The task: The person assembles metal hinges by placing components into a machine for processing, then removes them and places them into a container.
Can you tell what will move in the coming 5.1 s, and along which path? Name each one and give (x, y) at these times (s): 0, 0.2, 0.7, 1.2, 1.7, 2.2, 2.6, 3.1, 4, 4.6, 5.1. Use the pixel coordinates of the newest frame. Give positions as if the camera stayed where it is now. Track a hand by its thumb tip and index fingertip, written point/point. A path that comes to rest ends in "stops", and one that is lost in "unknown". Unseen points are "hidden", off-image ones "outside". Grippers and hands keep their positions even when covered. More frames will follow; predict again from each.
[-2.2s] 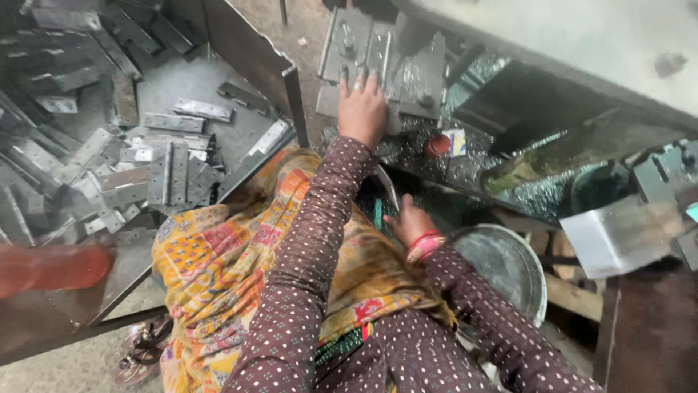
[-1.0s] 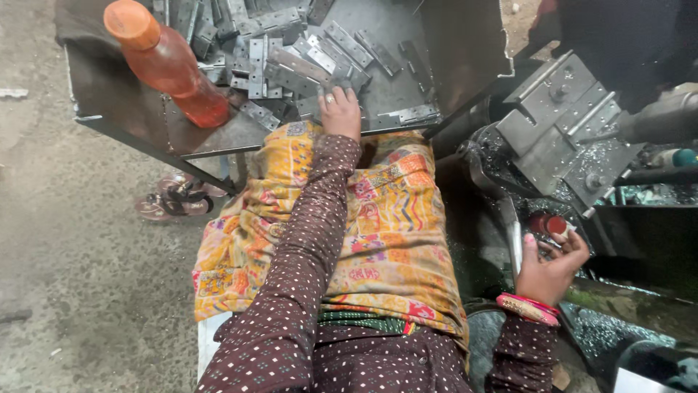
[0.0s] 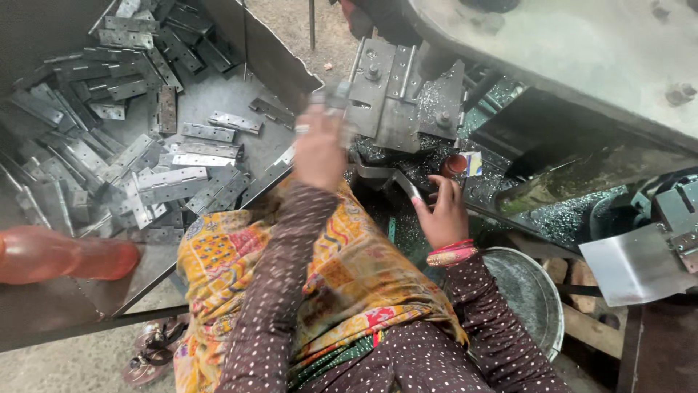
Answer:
curved metal lever handle: (406, 186) (406, 186) (411, 197) (410, 191) (408, 195) (408, 194) (401, 205) (407, 185) (404, 185) (401, 201) (403, 211)
steel hinge: (408, 71) (408, 71) (408, 71) (414, 55) hidden hidden hidden hidden hidden hidden hidden
steel hinge: (336, 107) (384, 122) (397, 115) (405, 101) (407, 95) (410, 80) (408, 72) (400, 132) (384, 111) (397, 107) (401, 115)
left hand: (335, 134)/(336, 123) (375, 143)/(379, 125) (391, 141)/(388, 120) (397, 134)/(393, 112) (402, 128)/(396, 116) (396, 123)/(400, 109) (395, 109)/(398, 106) (388, 160)/(388, 151) (367, 140)/(368, 116) (391, 144)/(388, 128) (388, 148)/(387, 131)
right hand: (415, 199)/(431, 178) (414, 200)/(429, 179) (409, 207)/(425, 185) (409, 221)/(426, 207) (404, 228)/(426, 213) (404, 222)/(425, 208) (394, 237)/(414, 220) (421, 194)/(447, 166) (416, 201)/(436, 176) (396, 231)/(416, 213) (397, 238)/(415, 226)

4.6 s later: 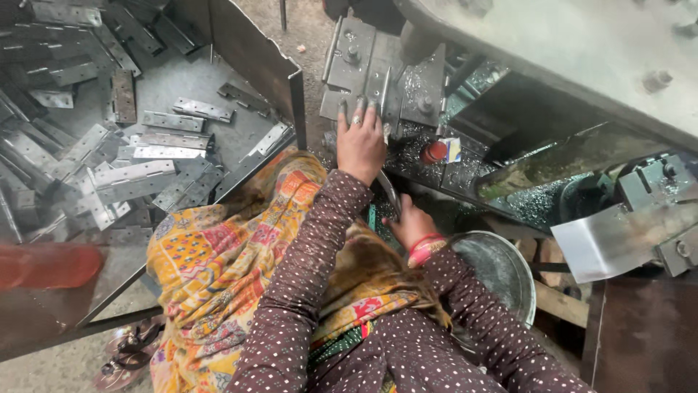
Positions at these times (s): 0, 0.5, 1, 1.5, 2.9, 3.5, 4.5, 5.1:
curved metal lever handle: (389, 191) (391, 201) (389, 203) (387, 197) (393, 184) (395, 181) (405, 185) (403, 187)
steel hinge: (384, 94) (388, 102) (385, 91) (387, 71) (399, 58) (399, 58) (399, 58) (405, 42)
steel hinge: (181, 186) (181, 186) (181, 186) (181, 186) (164, 201) (177, 194) (393, 117) (394, 95)
left hand: (378, 133)/(375, 116) (376, 138)/(374, 120) (383, 125)/(377, 114) (383, 111)/(381, 102) (220, 173)/(214, 165) (223, 176)/(218, 168) (387, 155)/(385, 129) (390, 132)/(387, 112)
right hand: (385, 222)/(405, 203) (386, 228)/(404, 216) (387, 229)/(406, 215) (385, 227)/(403, 217) (408, 197)/(419, 181) (404, 197)/(414, 184) (402, 198)/(411, 184) (401, 213)/(423, 201)

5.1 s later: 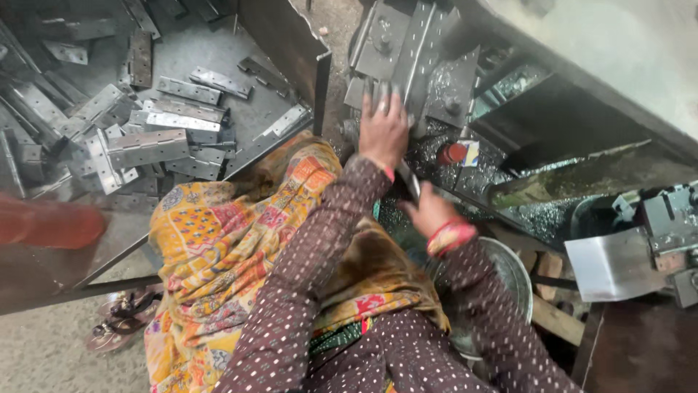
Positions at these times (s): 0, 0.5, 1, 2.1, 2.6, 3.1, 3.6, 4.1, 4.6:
curved metal lever handle: (408, 180) (411, 179) (409, 180) (412, 178) (406, 169) (396, 194) stops
steel hinge: (411, 83) (416, 68) (421, 55) (413, 123) (386, 89) (403, 90) (406, 72) (412, 61) (414, 56)
left hand: (400, 122)/(399, 102) (404, 107)/(401, 93) (408, 96)/(405, 86) (408, 134)/(409, 123) (387, 125)/(374, 93) (397, 128)/(392, 109) (401, 105)/(393, 88) (403, 98)/(400, 87) (404, 103)/(401, 90)
right hand: (404, 206)/(426, 195) (406, 210)/(427, 196) (403, 215)/(426, 197) (420, 171)/(477, 151) (419, 180)/(462, 152) (388, 226)/(410, 199) (390, 220)/(411, 209) (395, 213)/(414, 203) (394, 219)/(413, 207)

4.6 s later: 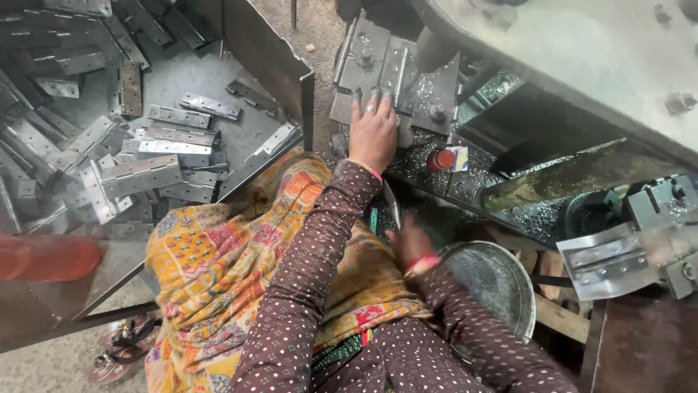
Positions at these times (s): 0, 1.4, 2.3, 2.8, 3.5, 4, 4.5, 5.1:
curved metal lever handle: (392, 203) (394, 205) (398, 192) (391, 203) (397, 196) (394, 202) (395, 193) (398, 186)
steel hinge: (400, 74) (401, 66) (401, 66) (401, 66) (406, 56) hidden hidden hidden
steel hinge: (142, 176) (95, 199) (394, 136) (395, 111) (398, 113) (397, 92) (396, 89) (402, 68)
left hand: (392, 119)/(389, 106) (139, 179)/(147, 169) (383, 163)/(380, 138) (386, 131)/(383, 116) (386, 147)/(384, 130) (390, 125)/(385, 109) (390, 124)/(387, 112) (390, 104)/(390, 95)
right hand: (387, 231)/(405, 218) (395, 224)/(404, 200) (388, 228)/(398, 202) (384, 234)/(408, 207) (390, 225)/(413, 211) (389, 232)/(408, 218) (392, 227)/(413, 213) (392, 220)/(417, 206)

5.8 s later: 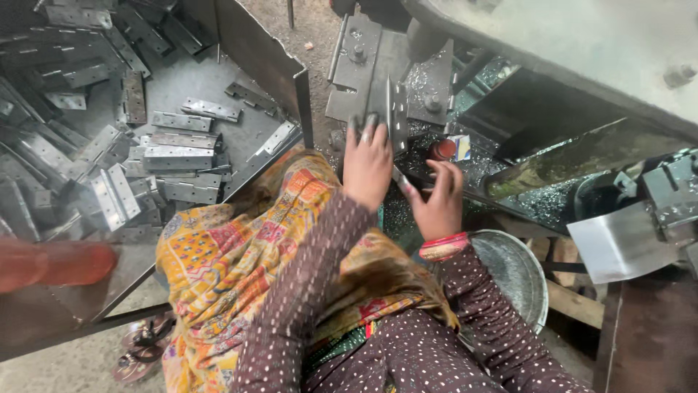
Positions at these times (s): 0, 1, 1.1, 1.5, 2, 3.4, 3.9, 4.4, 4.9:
curved metal lever handle: (400, 181) (395, 176) (396, 176) (394, 195) (394, 197) (420, 185) (400, 181) stops
steel hinge: (393, 115) (367, 94) (389, 102) (393, 98) (391, 82) (403, 56) stops
steel hinge: (179, 158) (179, 158) (179, 158) (179, 158) (179, 158) (179, 158) (176, 160) (204, 120) (225, 152)
left hand: (386, 155)/(382, 139) (368, 137)/(363, 105) (384, 143)/(379, 114) (383, 135)/(380, 113) (386, 117)/(379, 97) (345, 110)/(331, 90) (182, 153)/(189, 149) (188, 128)/(180, 99) (375, 137)/(356, 99)
right hand: (407, 186)/(430, 159) (411, 188)/(437, 159) (410, 188)/(436, 159) (389, 224)/(409, 195) (392, 223)/(409, 207) (418, 196)/(439, 170) (416, 197)/(433, 169) (416, 200)/(432, 172) (406, 192)/(424, 166)

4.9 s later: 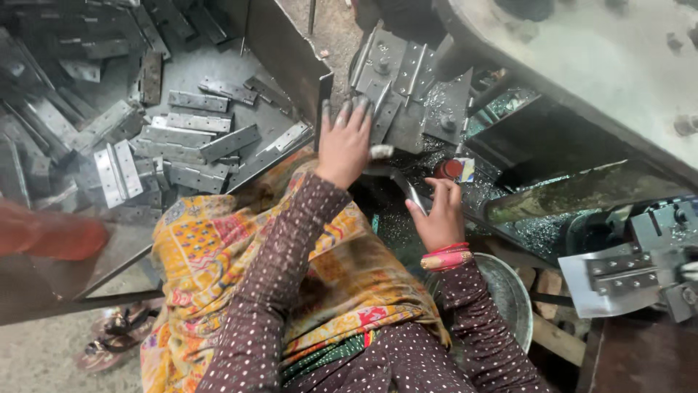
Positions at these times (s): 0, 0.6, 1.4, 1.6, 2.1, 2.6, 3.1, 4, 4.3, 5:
steel hinge: hidden hidden hidden (385, 37) (380, 68) (380, 82) (407, 119) (404, 129) (404, 129) (405, 105)
left hand: (385, 145)/(369, 107) (386, 94)/(402, 74) (378, 83)/(410, 47) (362, 84)/(389, 40) (354, 92)/(361, 59) (357, 90)/(367, 61) (383, 137)/(398, 122) (406, 231)/(417, 222) (411, 237)/(428, 221) (394, 143)/(395, 126)
right hand: (408, 202)/(429, 179) (410, 204)/(430, 180) (408, 204)/(430, 181) (409, 203)/(430, 180) (409, 204)/(429, 181) (410, 205)/(429, 183) (411, 204)/(431, 182) (438, 193)/(430, 180) (432, 197)/(424, 187) (415, 193)/(427, 177)

